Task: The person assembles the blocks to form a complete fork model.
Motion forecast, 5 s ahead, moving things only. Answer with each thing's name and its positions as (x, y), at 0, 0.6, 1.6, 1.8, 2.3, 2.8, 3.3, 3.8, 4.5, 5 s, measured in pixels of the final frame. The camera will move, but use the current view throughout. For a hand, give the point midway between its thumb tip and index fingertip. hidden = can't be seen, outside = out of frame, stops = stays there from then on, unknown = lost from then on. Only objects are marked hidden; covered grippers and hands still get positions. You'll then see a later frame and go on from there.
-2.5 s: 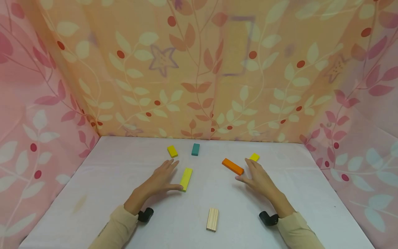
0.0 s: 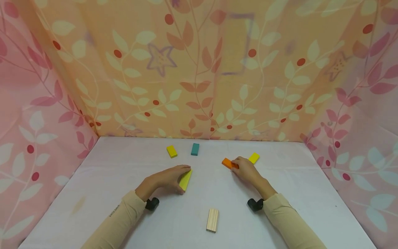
long yellow block: (185, 180) (186, 180) (191, 177) (193, 176) (198, 176) (204, 176) (212, 177) (215, 179) stops
left hand: (187, 182) (187, 182) (194, 178) (195, 178) (200, 178) (207, 177) (214, 179) (217, 180) stops

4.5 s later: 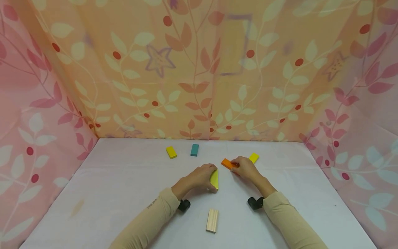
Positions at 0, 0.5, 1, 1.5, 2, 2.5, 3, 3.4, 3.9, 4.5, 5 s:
long orange block: (232, 167) (232, 166) (232, 166) (232, 166) (232, 166) (232, 166) (231, 166) (231, 166) (228, 165) (223, 164) (218, 164)
right hand: (230, 167) (230, 167) (230, 167) (230, 167) (230, 168) (232, 168) (232, 169) (232, 169) (229, 166) (224, 165) (219, 165)

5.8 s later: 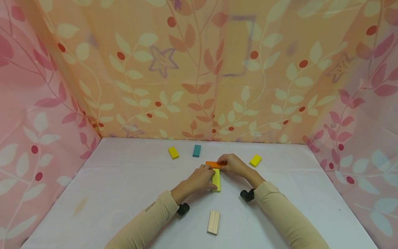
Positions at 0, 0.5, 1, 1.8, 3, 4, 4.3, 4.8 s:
right hand: (217, 167) (218, 167) (217, 167) (217, 168) (217, 167) (222, 168) (225, 173) (221, 188)

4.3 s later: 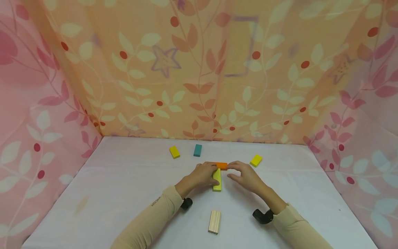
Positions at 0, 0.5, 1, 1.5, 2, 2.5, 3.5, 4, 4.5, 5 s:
natural wood block: (215, 222) (215, 222) (215, 222) (215, 222) (215, 222) (215, 221) (215, 218) (217, 210) (218, 203) (218, 200)
right hand: (226, 173) (222, 187) (216, 203) (213, 217) (212, 226) (212, 227) (213, 222) (215, 213) (215, 206) (215, 204)

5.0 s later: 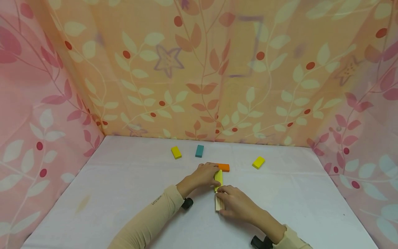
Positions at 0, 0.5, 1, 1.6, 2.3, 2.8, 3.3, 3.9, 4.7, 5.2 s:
right hand: (217, 206) (217, 205) (216, 205) (218, 207) (217, 207) (217, 206) (218, 206) (220, 206) (227, 198) (237, 185)

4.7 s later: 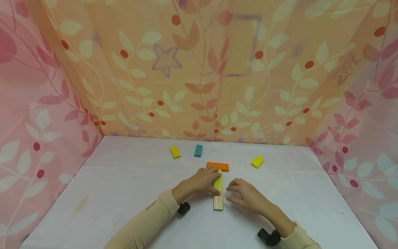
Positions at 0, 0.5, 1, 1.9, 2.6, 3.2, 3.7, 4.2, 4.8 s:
right hand: (226, 198) (236, 184) (242, 173) (253, 161) (255, 162) stops

